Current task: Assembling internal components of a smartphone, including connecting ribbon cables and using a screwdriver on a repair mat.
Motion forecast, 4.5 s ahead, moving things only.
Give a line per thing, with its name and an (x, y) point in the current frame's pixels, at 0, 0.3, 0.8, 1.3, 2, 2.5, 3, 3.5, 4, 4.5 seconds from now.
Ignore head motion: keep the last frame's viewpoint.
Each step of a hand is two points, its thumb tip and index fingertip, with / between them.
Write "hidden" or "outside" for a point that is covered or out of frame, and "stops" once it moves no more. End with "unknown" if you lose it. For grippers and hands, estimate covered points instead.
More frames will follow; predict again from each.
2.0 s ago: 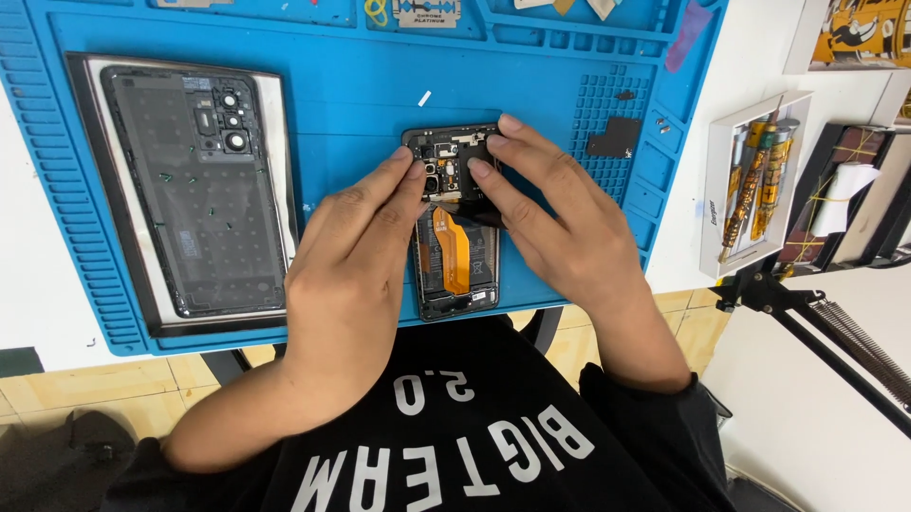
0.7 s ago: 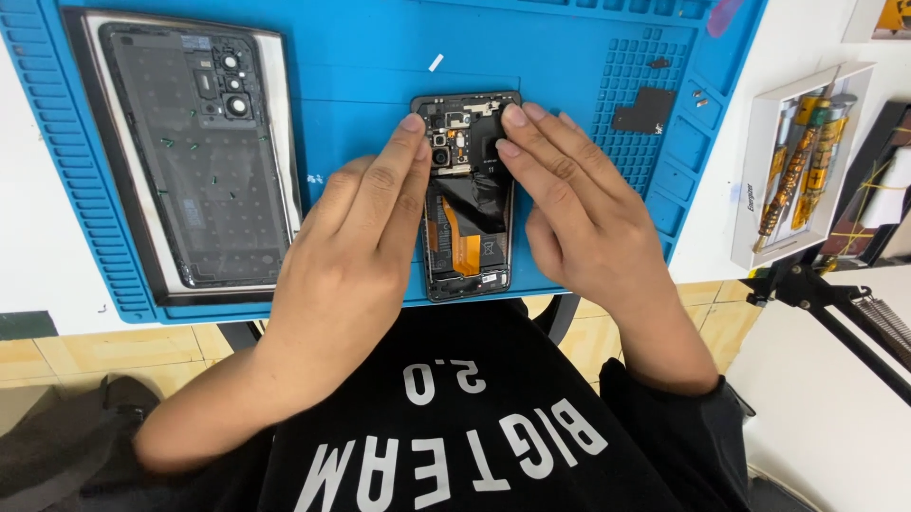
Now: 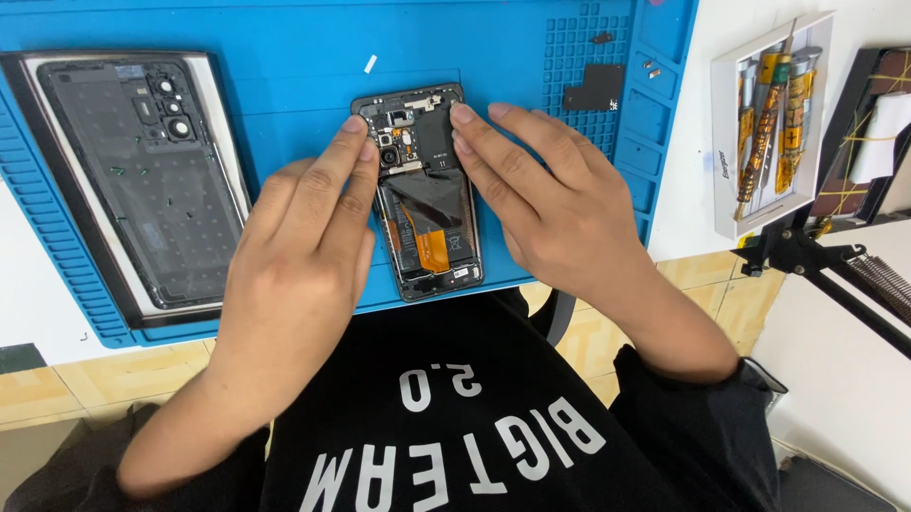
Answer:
black motherboard cover with graphite film: (416, 139) (429, 152) (439, 157) (457, 151) (463, 151) (439, 154) (427, 155) (413, 160) (401, 147) (394, 142)
left hand: (346, 193)/(371, 147) (349, 166)/(395, 103) (387, 144)/(397, 136) (473, 155)/(458, 108) (468, 135)/(470, 95) (457, 123)/(459, 92) (349, 166)/(348, 172) (361, 249)/(366, 198) (361, 231)/(356, 184) (352, 224)/(345, 183)
right hand: (491, 167)/(457, 136) (500, 159)/(458, 141) (488, 165)/(460, 140) (537, 188)/(494, 130) (488, 172)/(494, 145) (469, 187)/(465, 166) (458, 199)/(452, 174) (469, 193)/(414, 186) (491, 171)/(397, 177) (483, 169)/(396, 171)

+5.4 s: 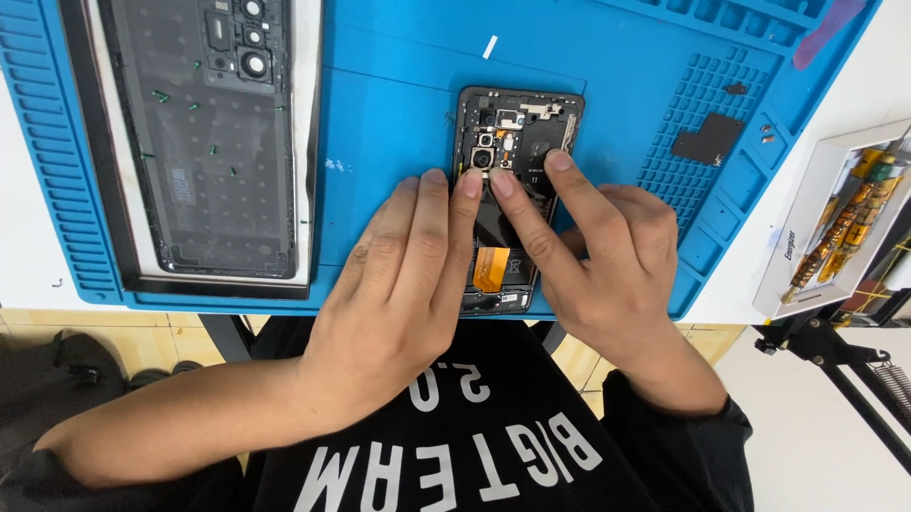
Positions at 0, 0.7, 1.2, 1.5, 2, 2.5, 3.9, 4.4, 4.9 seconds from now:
black motherboard cover with graphite film: (518, 142) (525, 145) (523, 137) (522, 139) (522, 138) (532, 149) (500, 141) (520, 144) (526, 252)
left hand: (454, 224)/(469, 173) (442, 231)/(472, 177) (461, 214)/(482, 186) (463, 212)/(480, 183) (457, 195)/(461, 166) (437, 179)/(457, 149) (459, 224)/(453, 226) (457, 247)/(451, 229) (461, 284)/(466, 187)
right hand: (594, 198)/(507, 175) (587, 200)/(519, 179) (597, 192)/(518, 178) (588, 181)/(519, 172) (572, 173)/(505, 167) (575, 189)/(509, 177) (541, 163)/(536, 153) (562, 183)/(565, 177) (575, 262)/(635, 209)

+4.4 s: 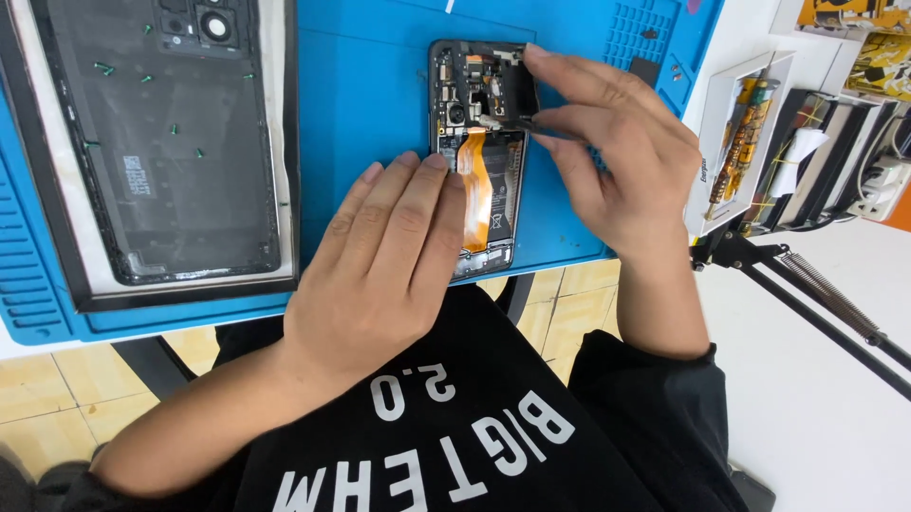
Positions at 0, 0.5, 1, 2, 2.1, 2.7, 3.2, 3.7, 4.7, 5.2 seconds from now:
black motherboard cover with graphite film: (504, 92) (536, 185) (508, 96) (502, 92) (504, 91) (501, 84) (499, 76) (503, 72) stops
left hand: (457, 203)/(455, 182) (501, 212)/(494, 117) (457, 96)/(483, 51) (448, 69)/(473, 35) (452, 69)/(475, 41) (453, 82)/(470, 18) (465, 64)/(453, 39) (443, 100)/(463, 28) (433, 92)/(471, 16) (452, 64)/(476, 9)
right hand: (549, 122)/(548, 118) (561, 202)/(620, 130) (532, 127)/(542, 118) (534, 119)/(521, 124) (531, 121)/(520, 126) (533, 117)/(520, 114) (538, 111)/(516, 101) (528, 112)/(512, 83) (541, 122)/(521, 83) (519, 131)/(527, 110)

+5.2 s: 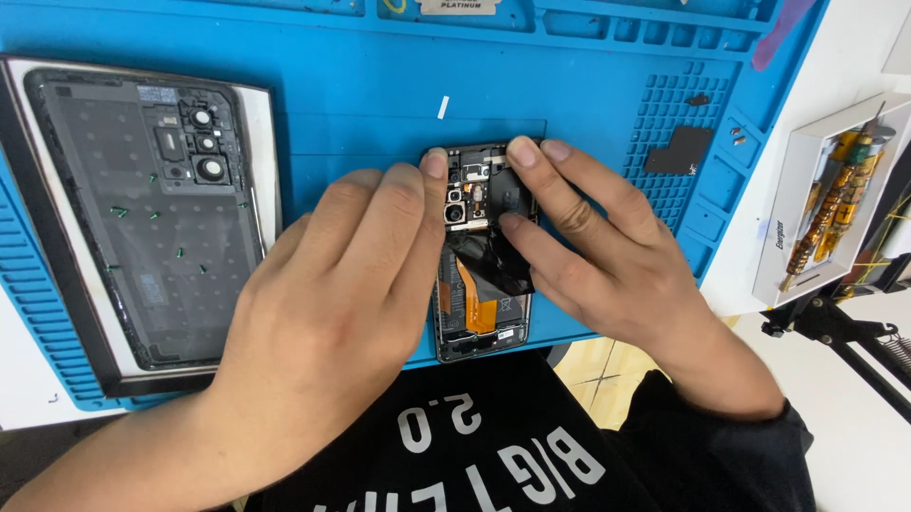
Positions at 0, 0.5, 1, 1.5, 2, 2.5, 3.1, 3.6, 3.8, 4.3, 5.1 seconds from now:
black motherboard cover with graphite film: (484, 198) (489, 190) (494, 190) (501, 189) (508, 187) (513, 194) (518, 195) (541, 201) (543, 206) (572, 195) (573, 184)
left hand: (414, 197)/(434, 148) (441, 206)/(446, 153) (442, 175)/(442, 163) (436, 196)/(478, 132) (440, 229)/(486, 143) (438, 211)/(510, 142) (446, 210)/(517, 145) (426, 214)/(552, 136) (446, 213)/(554, 143) (531, 214)/(581, 146) (549, 270)/(571, 203)
right hand: (508, 241)/(515, 223) (537, 226)/(531, 187) (521, 234)/(518, 201) (527, 229)/(518, 186) (530, 217)/(523, 174) (544, 225)/(539, 192) (543, 230)/(569, 213) (577, 246)/(589, 216) (583, 252)/(589, 228) (607, 246)/(619, 233) (619, 225)/(629, 201)

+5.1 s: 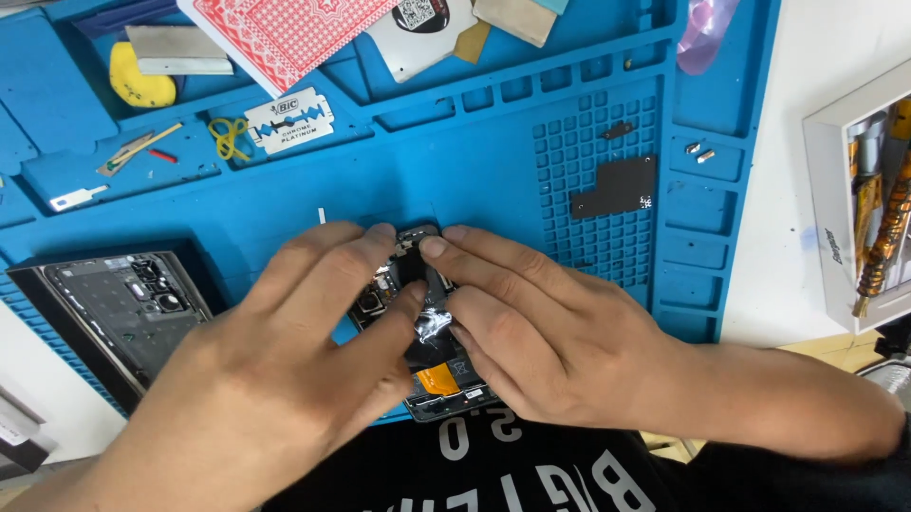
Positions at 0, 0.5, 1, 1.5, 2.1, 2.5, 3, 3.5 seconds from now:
black motherboard cover with graphite film: (407, 283) (344, 310) (323, 318) (282, 347) (292, 327) (292, 324) (295, 331) (309, 325)
left hand: (410, 365)/(413, 300) (218, 333)/(221, 276) (277, 271)/(274, 292) (211, 384)/(189, 344) (230, 360)/(216, 313) (224, 349)/(229, 304) (240, 350)/(221, 316) (228, 345)/(246, 321)
right hand: (452, 324)/(459, 298) (395, 378)/(376, 296) (374, 382)/(357, 301) (363, 376)/(346, 308) (356, 290)/(304, 262) (350, 295)/(311, 260) (348, 304)/(300, 278) (361, 287)/(310, 265)

